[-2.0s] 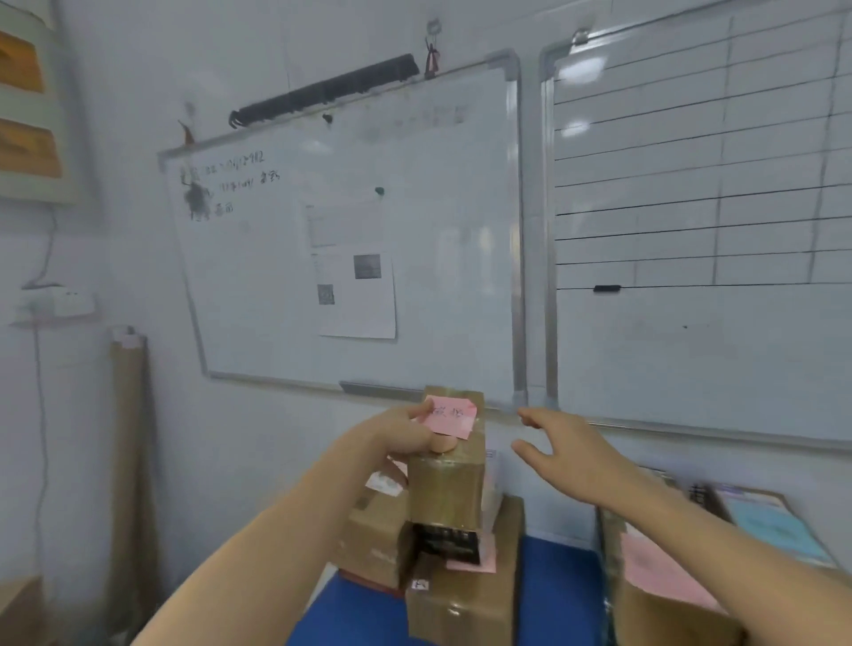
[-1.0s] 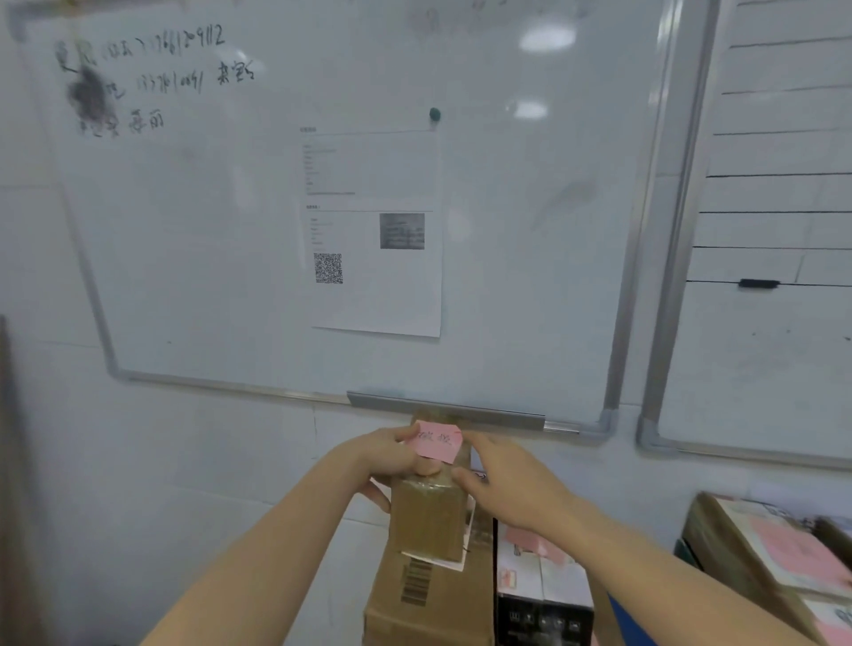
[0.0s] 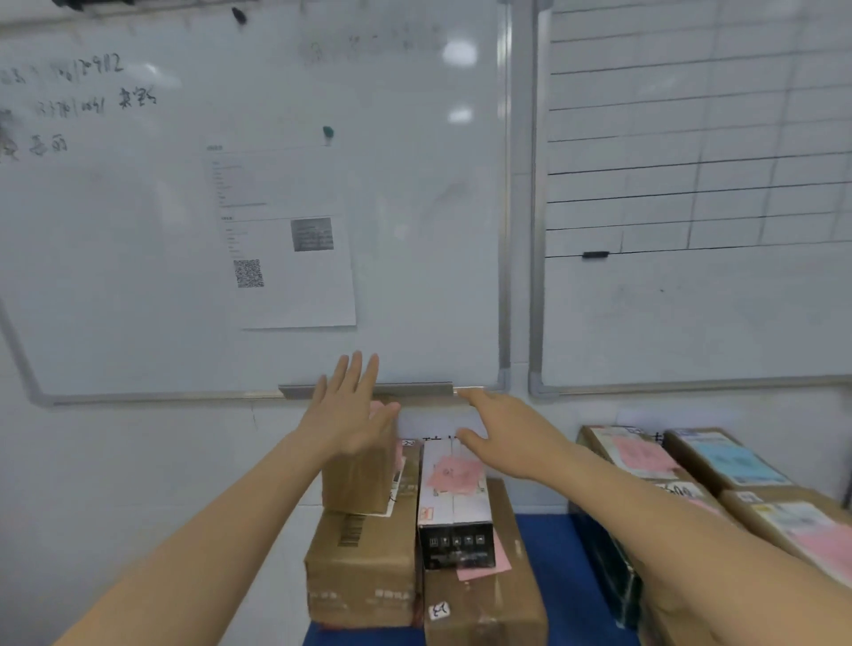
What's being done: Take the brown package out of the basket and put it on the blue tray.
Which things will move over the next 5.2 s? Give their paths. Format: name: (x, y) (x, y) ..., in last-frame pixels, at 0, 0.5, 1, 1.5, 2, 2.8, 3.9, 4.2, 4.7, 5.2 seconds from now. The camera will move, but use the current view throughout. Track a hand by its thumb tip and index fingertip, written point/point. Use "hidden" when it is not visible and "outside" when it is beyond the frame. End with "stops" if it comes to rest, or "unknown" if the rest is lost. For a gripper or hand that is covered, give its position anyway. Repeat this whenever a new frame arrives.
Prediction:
left hand: (394, 399)/(372, 352) (739, 432)/(674, 386) outside outside outside outside outside outside outside outside
right hand: (455, 423)/(456, 379) (833, 469)/(795, 406) outside outside outside outside outside outside outside outside

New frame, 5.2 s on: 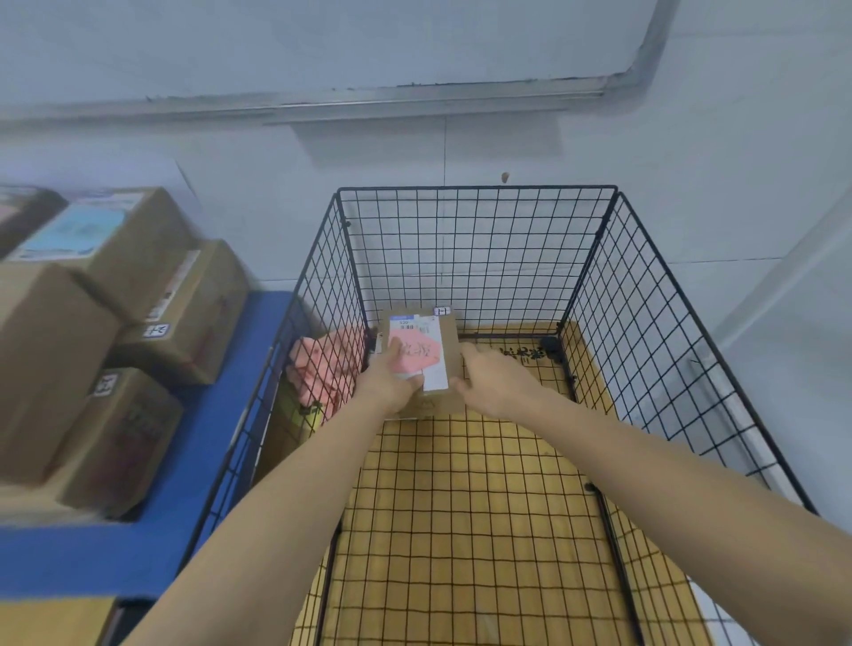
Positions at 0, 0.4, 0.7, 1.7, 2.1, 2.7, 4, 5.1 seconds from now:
flat brown package with white label and pink note: (422, 361) (419, 374) (428, 370) (258, 147) outside outside outside outside
left hand: (420, 377)/(394, 335) (411, 388)/(391, 344) (418, 382)/(399, 335) (225, 178)/(205, 59) outside outside outside outside
right hand: (452, 376)/(458, 349) (454, 384)/(459, 344) (465, 368)/(470, 328) (350, 165)/(385, 31) outside outside outside outside

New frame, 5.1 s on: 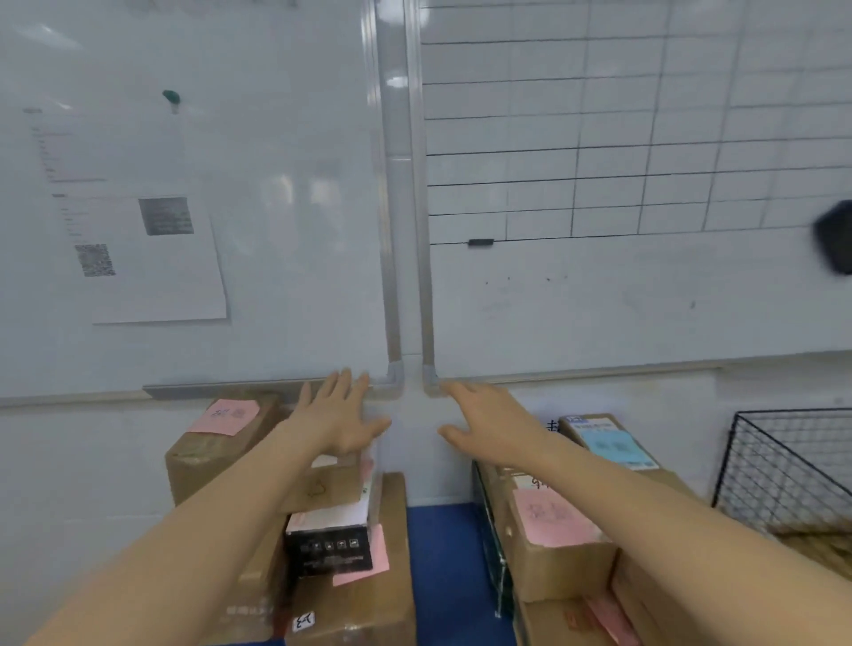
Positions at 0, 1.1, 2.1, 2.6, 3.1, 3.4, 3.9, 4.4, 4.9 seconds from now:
small narrow brown package with pink note: (810, 580) (810, 580) (810, 580) (802, 574) outside outside outside outside outside
left hand: (387, 412)/(365, 365) outside outside/(816, 538) outside/(785, 571) outside/(836, 580) outside outside outside outside
right hand: (438, 420)/(438, 376) outside outside outside/(818, 572) outside outside outside outside outside

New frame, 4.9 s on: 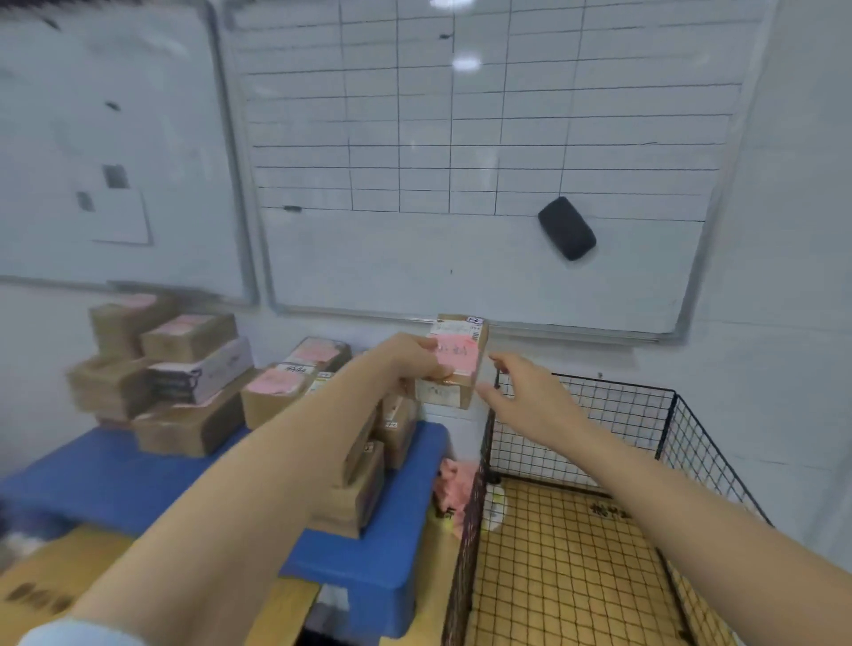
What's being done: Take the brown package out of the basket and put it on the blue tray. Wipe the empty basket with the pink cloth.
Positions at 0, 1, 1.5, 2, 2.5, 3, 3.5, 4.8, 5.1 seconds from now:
small narrow brown package with pink note: (454, 360) (312, 349) (309, 350) stops
pink cloth: (457, 493) (457, 493) (457, 493) (457, 493) (457, 493) (457, 493) (457, 493) (448, 467) (449, 396)
left hand: (449, 370)/(439, 341) (297, 349)/(293, 332) (301, 322)/(294, 313) (388, 345)/(383, 323) (436, 380)/(437, 349) (432, 359)/(438, 330) (442, 359)/(454, 335) (447, 357)/(463, 337) (448, 337)/(461, 307)
right hand: (473, 380)/(485, 347) (300, 349)/(312, 336) (335, 344)/(344, 322) (416, 361)/(428, 333) (478, 388)/(488, 356) (443, 390)/(453, 365) (447, 422)/(462, 407) (446, 430)/(453, 428) (443, 372)/(454, 365)

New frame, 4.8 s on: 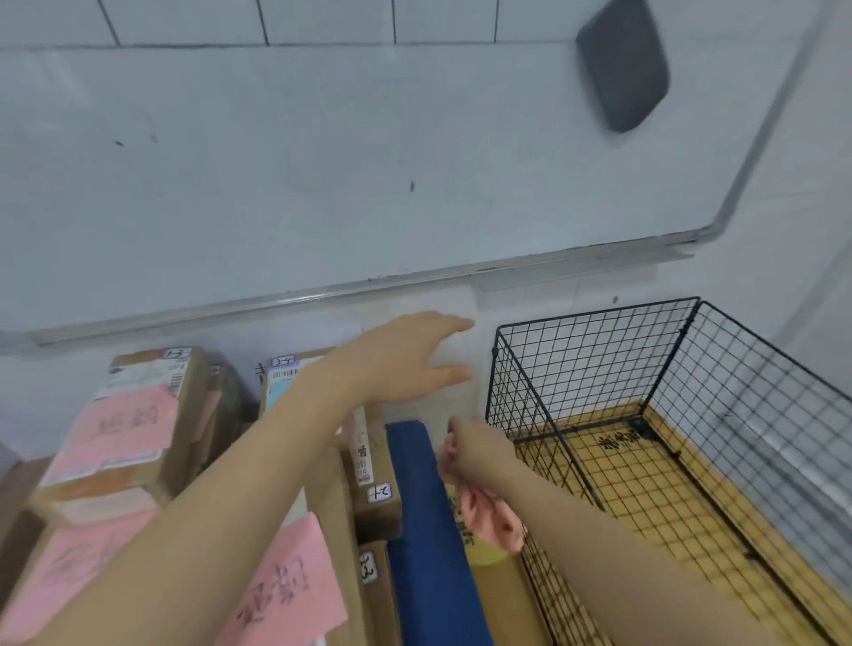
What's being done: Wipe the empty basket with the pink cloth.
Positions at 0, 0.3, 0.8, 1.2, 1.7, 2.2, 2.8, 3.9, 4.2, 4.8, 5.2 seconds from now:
pink cloth: (485, 509) (496, 437) (780, 417) outside outside outside outside (673, 435) (638, 451) (602, 493) (594, 472)
left hand: (475, 368)/(476, 312) (491, 340)/(479, 262) (645, 408)/(601, 308) (762, 571)/(636, 461) outside/(665, 629) outside/(642, 606) outside (529, 343)/(520, 327) (554, 355)/(539, 333) (556, 376)/(546, 341) (551, 369)/(541, 348)
right hand: (450, 445)/(454, 434) (454, 384)/(460, 360) (723, 349)/(715, 287) outside outside (834, 479)/(797, 407) outside/(823, 476) (619, 377)/(611, 342) (591, 401)/(582, 372) (523, 424)/(520, 422) (514, 410)/(513, 395)

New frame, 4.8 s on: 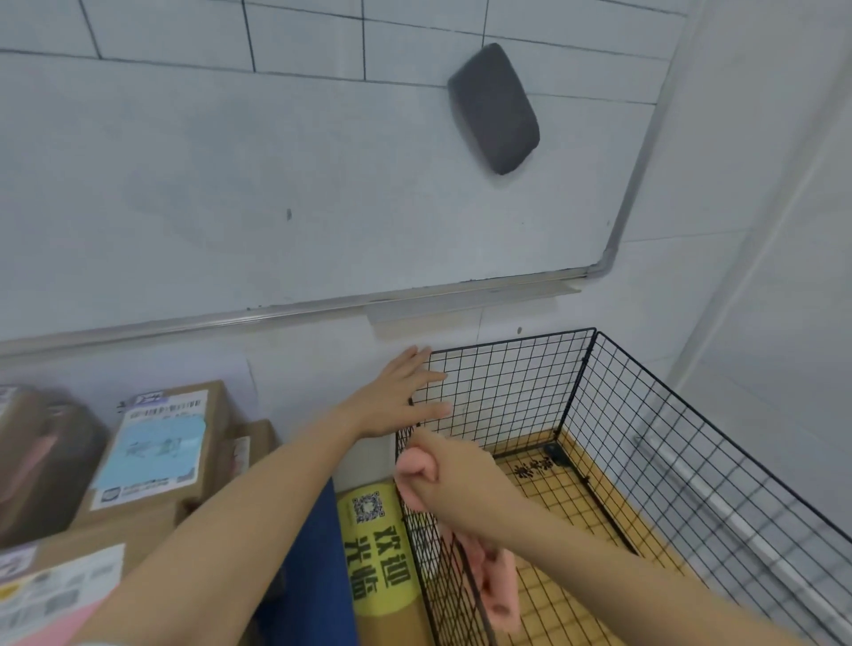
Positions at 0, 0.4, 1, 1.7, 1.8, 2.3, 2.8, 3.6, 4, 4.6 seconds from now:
pink cloth: (466, 539) (461, 514) (459, 528) (495, 638) outside outside outside outside outside outside
black wire basket: (592, 499) (592, 499) (592, 499) (592, 499) (592, 499) (592, 499) (592, 499) outside outside outside
left hand: (449, 410)/(447, 374) (446, 403)/(443, 380) (441, 394)/(448, 378) (499, 500)/(486, 431) (505, 511)/(491, 444) (517, 568)/(478, 469) (481, 601)/(482, 497) (476, 552)/(507, 470) (529, 572)/(514, 463) outside/(487, 481)
right hand: (405, 464)/(404, 462) (395, 449)/(400, 432) (399, 469)/(410, 475) (444, 567)/(441, 572) (446, 584)/(448, 591) outside outside outside outside unknown

